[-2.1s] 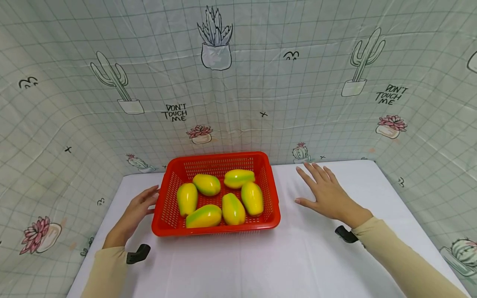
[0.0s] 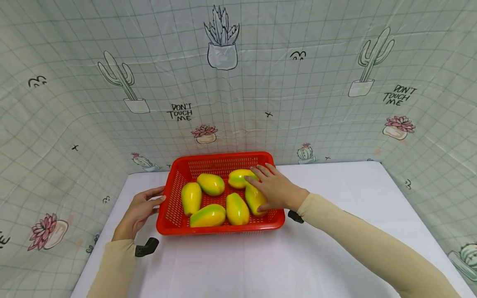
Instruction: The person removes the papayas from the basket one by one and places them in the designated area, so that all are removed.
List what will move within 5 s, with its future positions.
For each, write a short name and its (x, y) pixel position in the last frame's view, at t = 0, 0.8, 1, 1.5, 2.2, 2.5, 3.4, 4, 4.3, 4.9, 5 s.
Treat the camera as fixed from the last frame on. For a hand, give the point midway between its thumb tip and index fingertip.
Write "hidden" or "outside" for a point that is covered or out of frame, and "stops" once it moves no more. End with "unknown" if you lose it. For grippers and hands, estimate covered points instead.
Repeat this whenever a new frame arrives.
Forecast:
yellow-green papaya: (256, 199) (256, 199) (255, 200) (255, 201) (255, 202) (255, 203) (270, 176) (300, 174) (308, 179) (311, 180) (311, 180)
right hand: (253, 194) (248, 196) (249, 197) (253, 198) (255, 204) (255, 203) (270, 176) (300, 173) (306, 176) (309, 179) (310, 179)

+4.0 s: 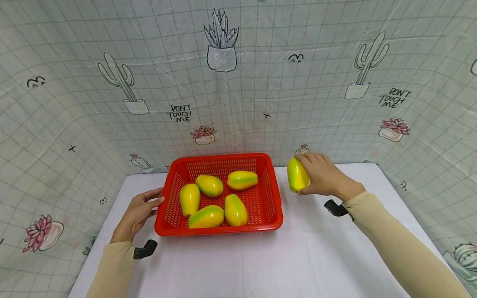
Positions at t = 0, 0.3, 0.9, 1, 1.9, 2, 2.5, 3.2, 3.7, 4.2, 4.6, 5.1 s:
yellow-green papaya: (298, 175) (306, 179) (308, 179) (309, 179) (309, 181) (309, 182) (309, 181) (307, 181) stops
right hand: (298, 173) (304, 177) (307, 180) (308, 180) (308, 181) (308, 181) (307, 181) (306, 182) (306, 181) (301, 175) (289, 171) (272, 173)

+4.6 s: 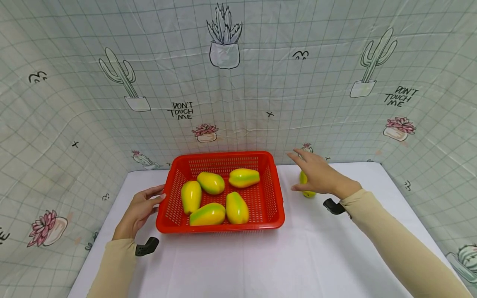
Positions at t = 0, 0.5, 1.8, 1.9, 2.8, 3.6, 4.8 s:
right hand: (291, 170) (274, 172) (243, 195) (242, 195) (234, 201) (234, 208) (233, 203)

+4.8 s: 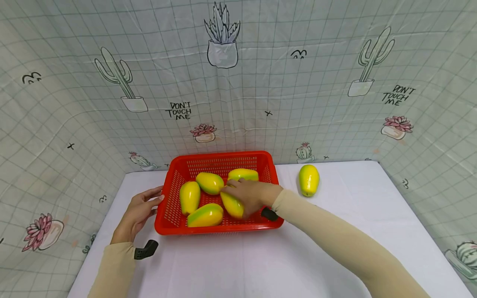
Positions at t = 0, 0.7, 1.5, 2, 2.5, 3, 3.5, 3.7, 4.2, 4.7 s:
yellow-green papaya: (233, 204) (255, 183) (280, 176) (304, 173) (321, 175) (332, 175) (335, 180) stops
right hand: (232, 203) (254, 184) (279, 179) (301, 174) (319, 175) (329, 175) (332, 179) (333, 180) stops

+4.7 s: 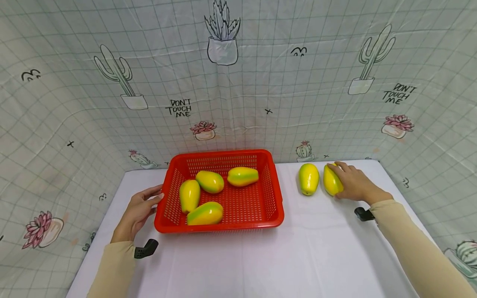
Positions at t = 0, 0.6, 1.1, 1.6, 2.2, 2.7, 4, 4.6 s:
right hand: (331, 181) (331, 181) (330, 180) (320, 171) (294, 164) (272, 167) (245, 174) (246, 176)

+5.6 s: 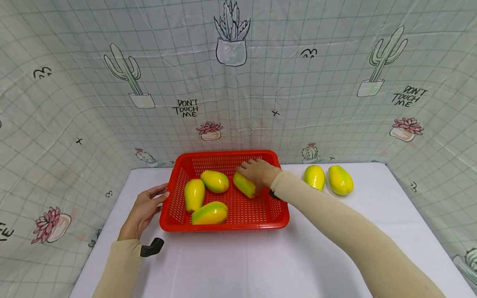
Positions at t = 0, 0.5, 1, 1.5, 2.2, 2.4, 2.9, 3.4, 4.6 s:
yellow-green papaya: (245, 184) (246, 187) (248, 190) (249, 182) (263, 171) (269, 170) (286, 166) (305, 165) (351, 171)
right hand: (247, 181) (248, 186) (248, 189) (250, 180) (264, 172) (270, 170) (287, 165) (307, 165) (350, 173)

